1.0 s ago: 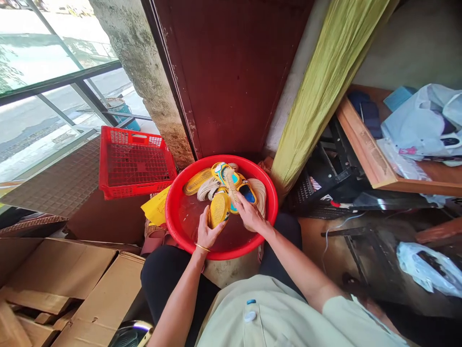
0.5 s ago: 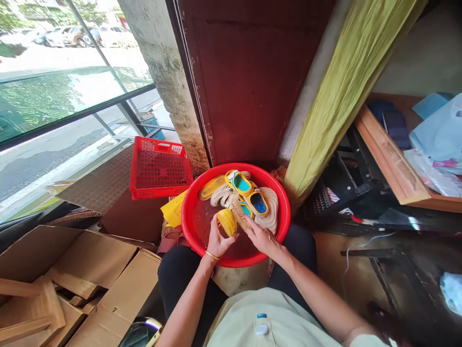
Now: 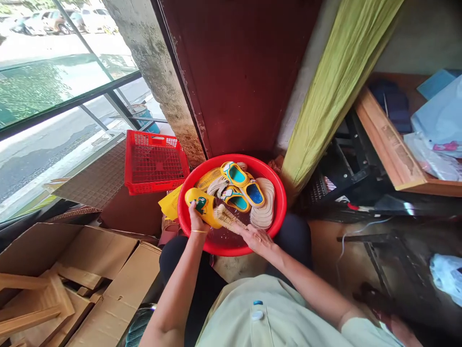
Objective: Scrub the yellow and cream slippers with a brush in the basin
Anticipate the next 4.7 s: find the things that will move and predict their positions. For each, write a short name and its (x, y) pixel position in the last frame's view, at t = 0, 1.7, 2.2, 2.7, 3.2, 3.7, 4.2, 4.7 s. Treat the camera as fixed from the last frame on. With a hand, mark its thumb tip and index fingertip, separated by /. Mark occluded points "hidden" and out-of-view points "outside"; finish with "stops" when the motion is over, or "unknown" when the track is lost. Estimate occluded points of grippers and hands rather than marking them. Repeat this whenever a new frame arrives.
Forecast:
scrub brush with cream bristles: (231, 222) (238, 191) (249, 181) (254, 179) (250, 180) (253, 179) (265, 173) (258, 179)
yellow slipper with green cartoon: (203, 206) (213, 203) (231, 180) (235, 178) (232, 183) (230, 190) (258, 183) (267, 181)
left hand: (196, 201)/(203, 199) (207, 198)/(213, 196) (234, 193)/(225, 179) (231, 195)/(222, 176) (232, 201)/(223, 188) (240, 204)/(237, 197) (221, 198)/(216, 193) (231, 204)/(224, 194)
right hand: (246, 234)/(235, 224) (231, 205)/(232, 202) (236, 195)/(234, 194) (240, 191)/(237, 192) (236, 192)/(235, 194) (238, 194)/(239, 196) (262, 186)/(268, 180) (257, 192)/(263, 178)

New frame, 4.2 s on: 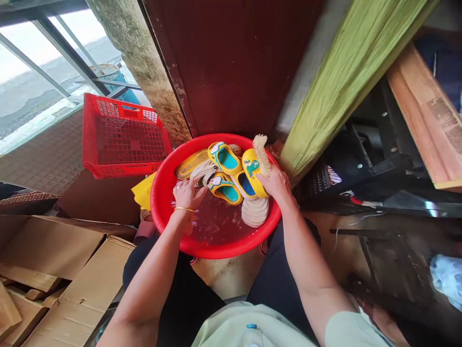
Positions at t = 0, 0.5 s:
scrub brush with cream bristles: (263, 158) (253, 166)
yellow slipper with green cartoon: (254, 171) (265, 168)
left hand: (207, 187)/(201, 180) (219, 194)/(211, 182)
right hand: (258, 174)/(266, 166) (251, 182)/(260, 164)

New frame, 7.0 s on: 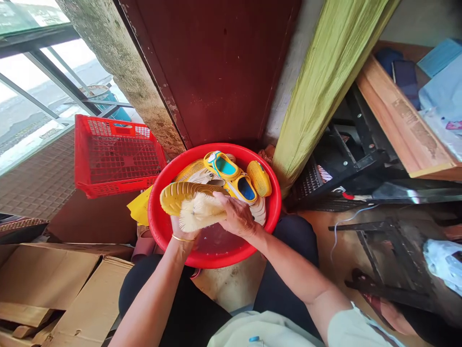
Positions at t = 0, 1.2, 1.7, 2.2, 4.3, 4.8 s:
scrub brush with cream bristles: (206, 210) (256, 168) (233, 188) (233, 182) (215, 192) (204, 204)
yellow slipper with teal insole: hidden (260, 177) (253, 184) stops
cream clog slipper: (202, 177) (203, 183) (201, 186) (194, 199) hidden (209, 208)
right hand: (217, 214)/(211, 195) (252, 185)/(263, 167) (235, 203)/(235, 181) (233, 193)/(234, 181) (227, 209)/(215, 195) (228, 210)/(210, 200)

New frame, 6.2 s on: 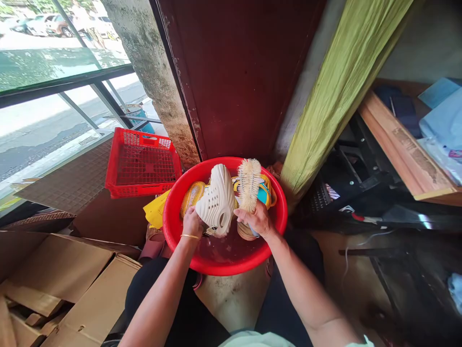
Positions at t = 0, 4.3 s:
scrub brush with cream bristles: (249, 193) (235, 194)
cream clog slipper: (217, 200) (158, 191)
left hand: (207, 206)/(204, 204) (156, 197)/(171, 185)
right hand: (235, 210)/(240, 213) (238, 212)/(236, 198)

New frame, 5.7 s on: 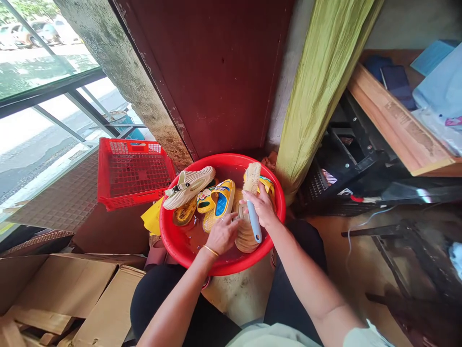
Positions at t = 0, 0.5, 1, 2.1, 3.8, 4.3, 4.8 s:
scrub brush with cream bristles: (252, 196) (251, 197) (261, 190) (255, 186) (263, 177) (240, 183) (241, 183)
cream clog slipper: (245, 231) (245, 231) (241, 210) (222, 200) (215, 209) (217, 213) (218, 215)
left hand: (234, 228)/(241, 220) (237, 233)/(250, 223) (232, 231)/(234, 208) (209, 215)/(207, 209) (182, 205)/(205, 201) unknown
right hand: (243, 193)/(248, 182) (241, 195)/(246, 184) (253, 188)/(258, 176) (244, 201)/(256, 177) (246, 198)/(260, 178) (235, 208)/(237, 185) (240, 204)/(245, 180)

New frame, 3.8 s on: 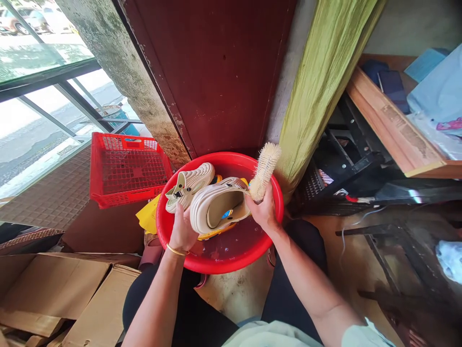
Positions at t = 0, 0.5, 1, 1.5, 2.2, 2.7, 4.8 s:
scrub brush with cream bristles: (263, 175) (240, 181) (242, 182) (228, 203) (209, 234) hidden (193, 183)
cream clog slipper: (219, 206) (218, 210) (217, 213) (215, 206) (189, 199) (217, 208) (214, 177)
right hand: (246, 196)/(260, 176) (236, 206)/(238, 183) (240, 202)/(245, 179) (232, 228)/(226, 217) (220, 250)/(210, 237) (225, 218)/(222, 216) (202, 207)/(200, 184)

